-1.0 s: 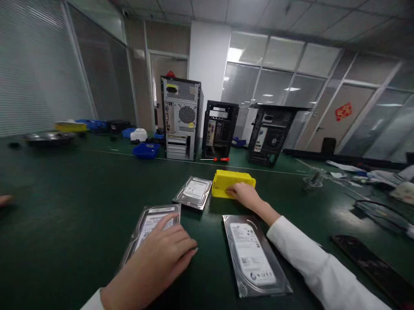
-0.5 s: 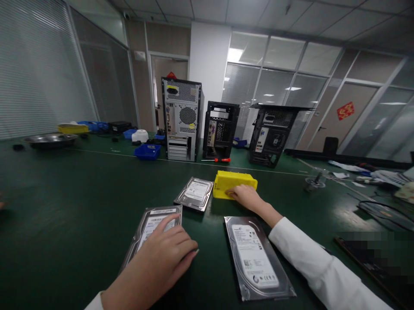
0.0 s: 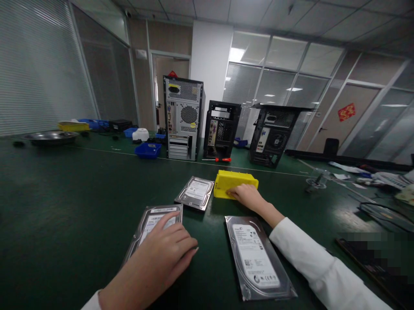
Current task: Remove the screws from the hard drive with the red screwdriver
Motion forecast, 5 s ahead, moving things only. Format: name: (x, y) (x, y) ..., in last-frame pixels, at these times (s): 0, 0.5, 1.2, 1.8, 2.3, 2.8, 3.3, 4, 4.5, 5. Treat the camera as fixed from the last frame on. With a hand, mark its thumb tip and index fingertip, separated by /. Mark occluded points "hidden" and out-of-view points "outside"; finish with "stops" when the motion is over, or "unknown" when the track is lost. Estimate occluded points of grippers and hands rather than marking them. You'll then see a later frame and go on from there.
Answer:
small screw: hidden hidden hidden hidden hidden (232, 234) (265, 233) stops
left hand: (192, 249)/(201, 252) (192, 250)/(201, 253) (191, 249)/(200, 254) (187, 246)/(200, 250) (188, 245)/(201, 250) (205, 251)/(211, 261) (209, 258)/(215, 271) (221, 268)/(220, 280) stops

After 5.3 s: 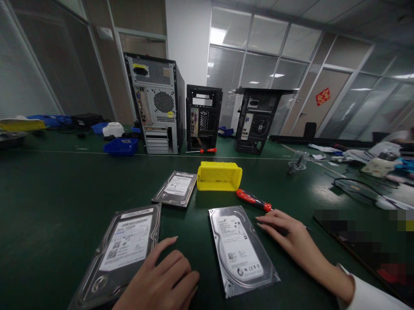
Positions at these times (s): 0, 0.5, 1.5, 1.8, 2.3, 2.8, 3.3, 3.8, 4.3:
right hand: (262, 227)/(255, 223) (266, 224)/(258, 221) (264, 226)/(257, 221) (264, 226)/(256, 221) (263, 228)/(254, 225) (261, 233)/(250, 227) (265, 239)/(255, 231) stops

